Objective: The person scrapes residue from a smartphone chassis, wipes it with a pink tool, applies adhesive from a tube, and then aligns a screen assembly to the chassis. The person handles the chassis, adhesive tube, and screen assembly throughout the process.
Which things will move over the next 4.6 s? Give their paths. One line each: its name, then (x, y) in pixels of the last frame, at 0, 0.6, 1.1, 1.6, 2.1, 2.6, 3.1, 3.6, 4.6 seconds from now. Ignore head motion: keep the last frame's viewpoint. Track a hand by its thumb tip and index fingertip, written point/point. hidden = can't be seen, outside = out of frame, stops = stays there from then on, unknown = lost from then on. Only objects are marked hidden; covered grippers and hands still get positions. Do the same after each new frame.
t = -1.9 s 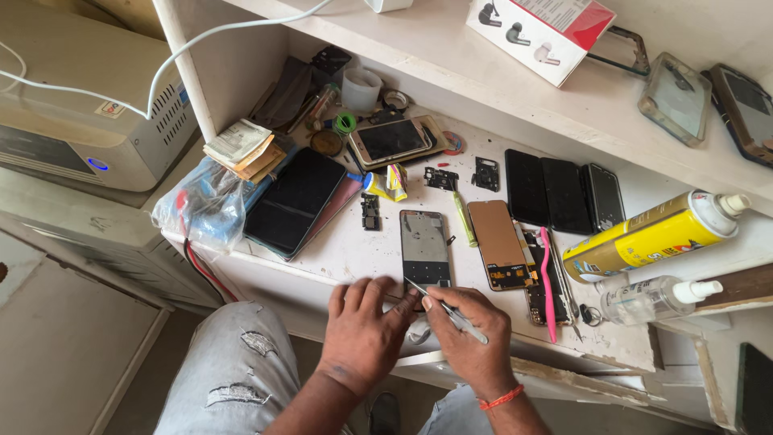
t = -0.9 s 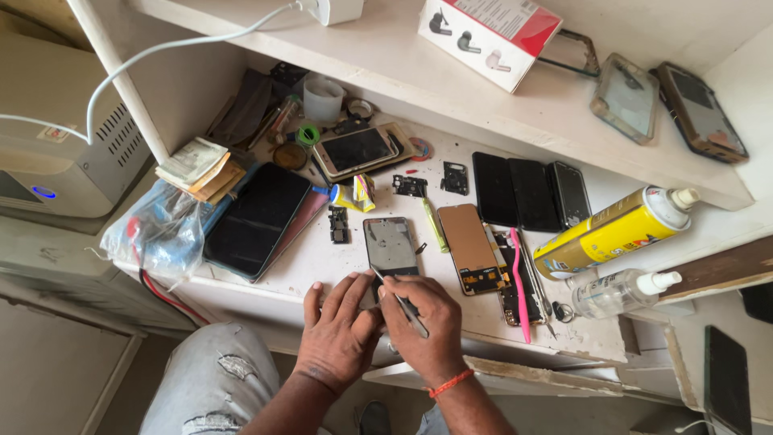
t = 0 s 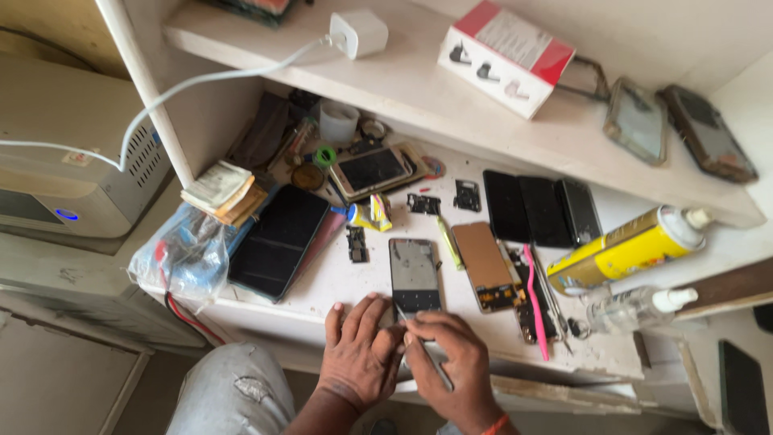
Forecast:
grey and black smartphone chassis: (414, 284) (403, 279) (414, 277) (399, 284) stops
thin metal scraping blade: (426, 352) (416, 287) (426, 313) (418, 280) (434, 269) (430, 274) (422, 276) (430, 274) (423, 276)
right hand: (413, 336)/(414, 324) (400, 278)/(402, 269) (408, 302)/(409, 291) (400, 268)/(401, 260) (417, 256)/(416, 252) (411, 257)/(410, 252) stops

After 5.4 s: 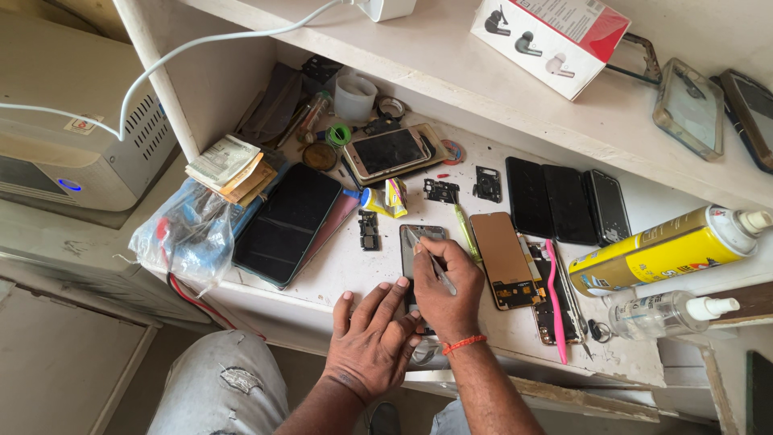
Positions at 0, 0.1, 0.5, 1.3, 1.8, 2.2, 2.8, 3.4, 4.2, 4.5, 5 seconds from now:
grey and black smartphone chassis: (411, 268) (410, 268) (411, 269) (408, 266) (412, 268) (416, 270) (410, 268) (412, 269) (408, 266) (406, 264) (418, 236)

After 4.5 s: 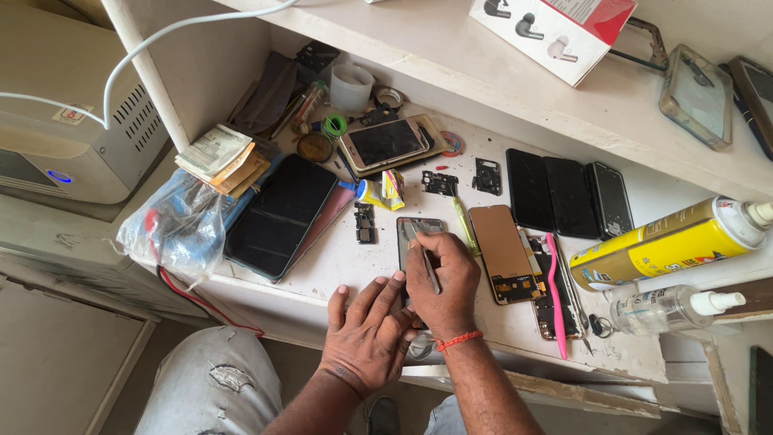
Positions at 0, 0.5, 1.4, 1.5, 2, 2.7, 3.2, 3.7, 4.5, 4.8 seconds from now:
grey and black smartphone chassis: (405, 259) (416, 230) (404, 258) (405, 258) (407, 265) (425, 271) stops
thin metal scraping blade: (426, 261) (420, 264) (427, 261) (428, 264) (434, 265) (446, 295) (469, 333) (470, 352) (481, 359) (490, 360)
left hand: (411, 331)/(409, 314) (411, 333)/(408, 314) (413, 332)/(410, 312) (412, 331)/(412, 308) (411, 330)/(410, 302) (427, 339)/(403, 244) (410, 333)/(405, 242) (409, 334)/(403, 247) (411, 332)/(402, 246) (419, 319)/(399, 250)
right hand: (412, 244)/(417, 241) (406, 245)/(410, 240) (410, 245)/(414, 239) (411, 249)/(411, 244) (415, 254)/(411, 252) (419, 285)/(418, 280) (441, 326)/(442, 325) (444, 344)/(443, 336) (462, 343)/(459, 331) (474, 339)/(480, 331)

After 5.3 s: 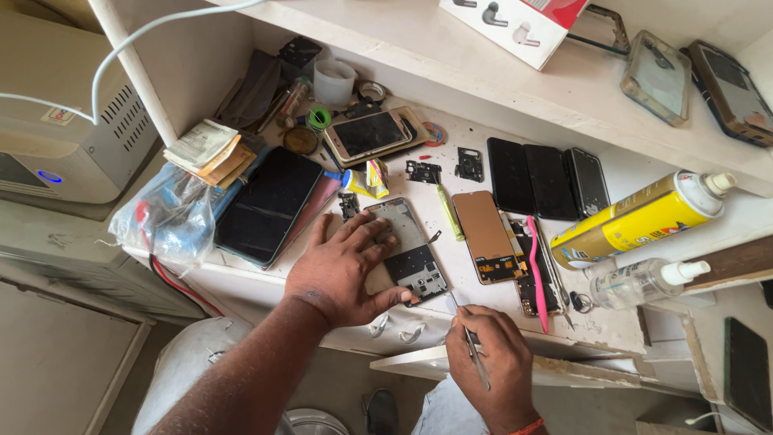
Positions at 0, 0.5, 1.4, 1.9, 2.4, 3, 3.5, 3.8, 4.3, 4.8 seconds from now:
thin metal scraping blade: (470, 342) (434, 239) (465, 229) (461, 232) (453, 241) stops
pink toothbrush: (536, 275) (536, 275) (536, 275) (536, 275) (536, 275) (535, 230) (512, 233) (433, 242) (436, 217) (383, 266)
left hand: (408, 298)/(389, 241) (409, 302)/(391, 244) (412, 301)/(394, 238) (389, 273)/(374, 254) (389, 203)/(411, 190) (397, 244)/(429, 229) (406, 266)/(382, 254) (392, 250)/(364, 235) (379, 246)/(385, 242) (331, 238)/(353, 257)
right hand: (455, 320)/(464, 315) (420, 231)/(421, 222) (461, 212)/(458, 212) (443, 234)/(478, 260) (480, 279)/(472, 215) (499, 250)/(505, 230) (513, 268)/(515, 258) (422, 261)/(438, 258) (412, 252)/(422, 251) (404, 279)/(405, 260)

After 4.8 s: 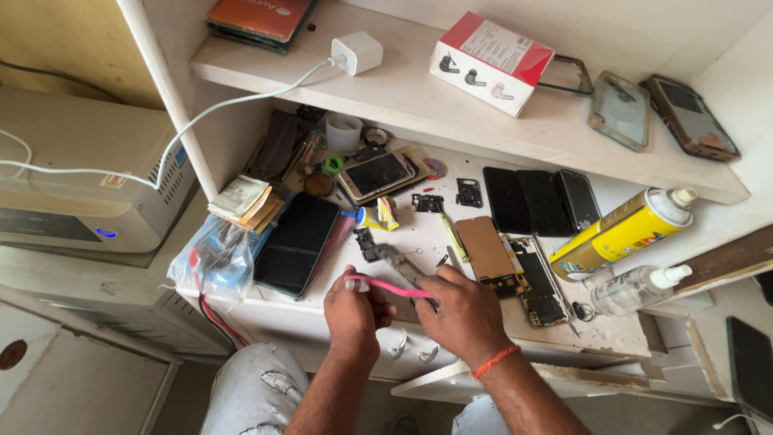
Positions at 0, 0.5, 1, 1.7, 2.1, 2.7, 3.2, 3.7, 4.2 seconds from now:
grey and black smartphone chassis: (408, 273) (431, 273) (407, 292) (390, 297) (383, 303) (384, 307) (386, 308) (385, 297) (382, 291)
pink toothbrush: (399, 290) (476, 243) (457, 274) (397, 269) (392, 283) (395, 294) (424, 269) (376, 359) (389, 361)
left hand: (348, 268)/(369, 285) (372, 248)/(384, 265) (398, 266)/(401, 254) (366, 248)/(396, 240) (354, 250)/(389, 255) (368, 259)/(409, 252) (371, 247)/(413, 266) (371, 248)/(404, 241) (356, 243)/(396, 241)
right hand: (418, 301)/(417, 283) (437, 276)/(439, 277) (457, 290)/(459, 282) (418, 308)/(400, 263) (419, 309)/(397, 269) (425, 333)/(395, 289) (434, 300)/(418, 261) (416, 399)/(384, 354) (435, 406)/(400, 358)

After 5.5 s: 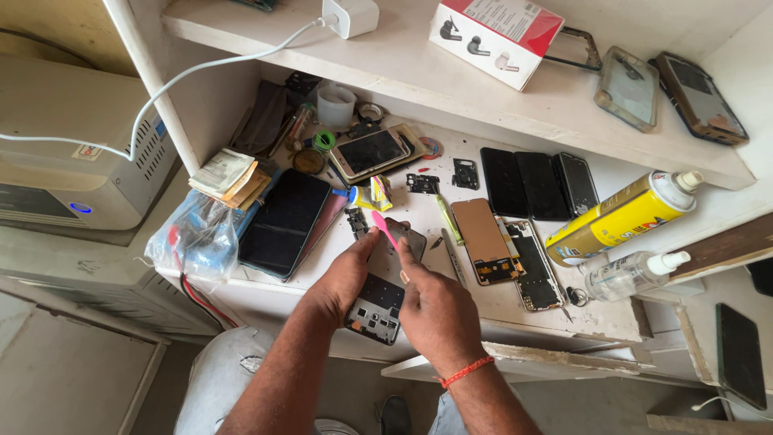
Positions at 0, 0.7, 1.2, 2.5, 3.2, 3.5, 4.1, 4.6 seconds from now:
pink toothbrush: (395, 244) (433, 244) (426, 246) (439, 255) (446, 252) (439, 252) (406, 240) (400, 244)
left hand: (374, 229)/(404, 249) (378, 226)/(417, 243) (367, 227)/(408, 242) (360, 223)/(404, 234) (360, 222)/(409, 235) (362, 222)/(406, 233) (374, 227)/(408, 243) (370, 225)/(410, 246)
right hand: (415, 285)/(402, 238) (435, 284)/(435, 236) (434, 289)/(426, 239) (457, 290)/(448, 245) (454, 279)/(455, 248) (450, 280)/(442, 240) (432, 284)/(413, 241) (427, 285)/(407, 234)

